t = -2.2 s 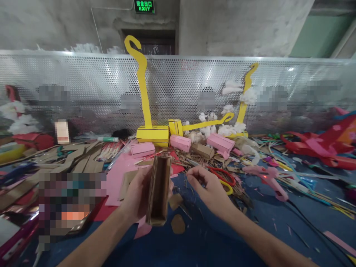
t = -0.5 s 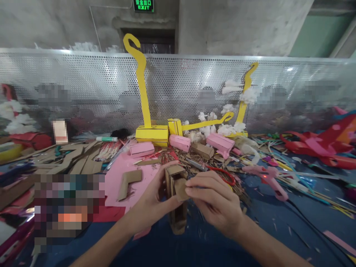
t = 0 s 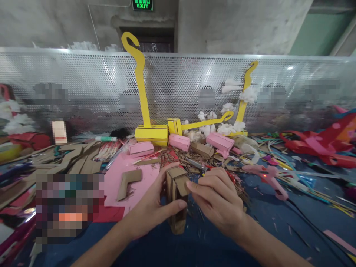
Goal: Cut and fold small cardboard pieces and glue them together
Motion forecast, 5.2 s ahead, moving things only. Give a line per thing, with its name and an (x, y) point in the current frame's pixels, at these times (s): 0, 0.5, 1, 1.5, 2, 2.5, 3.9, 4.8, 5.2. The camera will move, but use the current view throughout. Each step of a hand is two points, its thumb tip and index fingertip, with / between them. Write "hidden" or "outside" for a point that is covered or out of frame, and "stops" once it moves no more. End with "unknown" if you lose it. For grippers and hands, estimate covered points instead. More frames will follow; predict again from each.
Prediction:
open brown cardboard tube: (176, 196) (176, 194) (169, 183) (166, 184) stops
left hand: (184, 200)/(178, 165) (184, 203)/(177, 165) (182, 195)/(170, 160) (176, 194)/(166, 169) (172, 191)/(164, 172) (173, 194)/(167, 174) (168, 188)/(162, 168) (170, 192)/(166, 171) (170, 192)/(164, 170)
right hand: (193, 188)/(186, 188) (194, 185)/(187, 185) (193, 186)/(191, 179) (192, 186)/(190, 191) (184, 186)/(196, 204) (183, 187)/(194, 206) (183, 186)/(189, 204) stops

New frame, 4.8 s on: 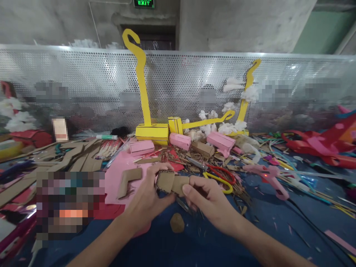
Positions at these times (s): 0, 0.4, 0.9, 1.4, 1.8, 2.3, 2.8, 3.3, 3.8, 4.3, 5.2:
open brown cardboard tube: (166, 183) (166, 183) (166, 184) (168, 186) (169, 186) (168, 187) (168, 186) (169, 186) (168, 187) (166, 182) (173, 205)
left hand: (170, 191)/(167, 170) (170, 190)/(165, 168) (171, 191)/(168, 172) (173, 194)/(171, 174) (172, 193)/(171, 174) (172, 194)/(171, 174) (172, 195)/(171, 174) (171, 195)/(171, 174) (172, 195)/(172, 174) (178, 193)/(169, 170) (181, 205)/(179, 179)
right hand: (184, 186)/(192, 204) (184, 186)/(190, 204) (184, 187)/(190, 206) (183, 187)/(182, 198) (183, 189)/(187, 202) (184, 190)/(189, 203) (185, 191)/(186, 202) (183, 189)/(185, 201) (184, 189)/(186, 204) (189, 191)/(196, 204) (197, 188)/(191, 186)

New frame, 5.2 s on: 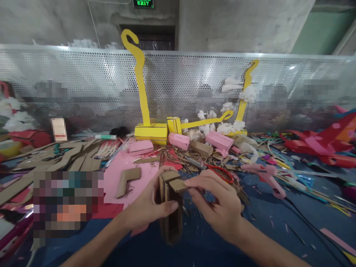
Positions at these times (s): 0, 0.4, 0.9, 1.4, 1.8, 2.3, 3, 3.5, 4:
open brown cardboard tube: (171, 204) (174, 200) (164, 195) (164, 184) (158, 191) (155, 200) stops
small cardboard end piece: (179, 185) (191, 168) (192, 179) stops
pink hot glue gun: (266, 175) (266, 175) (267, 173) (247, 154) (190, 161) (191, 168) (197, 165) (191, 182) (191, 185)
left hand: (179, 204)/(177, 178) (179, 194)/(180, 177) (171, 182)/(172, 186) (168, 179)/(170, 181) (163, 182)/(160, 191) (163, 186)/(160, 196) (162, 186)/(165, 188) (163, 185)/(161, 192) (163, 186)/(161, 191)
right hand: (194, 187)/(188, 185) (199, 171)/(196, 166) (266, 180)/(277, 186) (236, 164)/(247, 174) (193, 174)/(196, 178) (198, 184)/(192, 179) (200, 178)/(204, 185) (196, 193)/(197, 192) (196, 195)/(199, 194)

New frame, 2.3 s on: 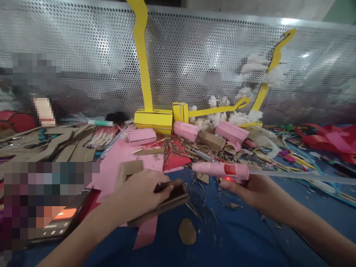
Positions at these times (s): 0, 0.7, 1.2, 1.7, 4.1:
pink hot glue gun: (225, 171) (227, 165) (225, 193) (223, 196) (232, 186)
left hand: (171, 186)/(167, 196) (171, 185)/(174, 187) (172, 184)/(169, 192) (173, 185)/(169, 190) (166, 181)/(175, 176)
right hand: (218, 187)/(209, 178) (218, 177)/(222, 185) (216, 197)/(214, 194) (216, 200)/(216, 197) (220, 190)/(210, 184)

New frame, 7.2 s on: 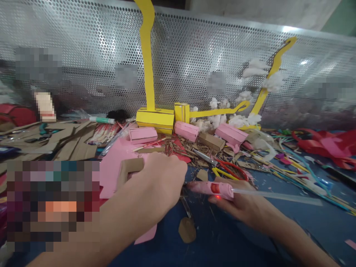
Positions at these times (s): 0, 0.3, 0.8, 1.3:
left hand: (167, 183)/(168, 189) (168, 182)/(166, 187) (171, 185)/(169, 190) (167, 194)/(168, 196)

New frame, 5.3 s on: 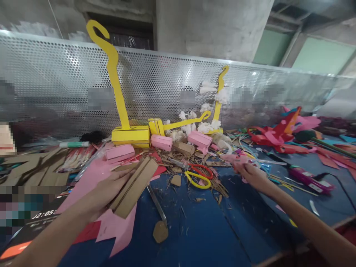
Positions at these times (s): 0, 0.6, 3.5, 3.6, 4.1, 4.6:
small cardboard end piece: (176, 180) (176, 180) (159, 175) (148, 176) (148, 188) (159, 177)
pink hot glue gun: (238, 161) (231, 168) stops
right hand: (235, 163)/(239, 173) (230, 197)/(228, 200) (161, 179)/(167, 190) (151, 176)/(155, 188) (151, 186)/(159, 199) (163, 175)/(166, 188)

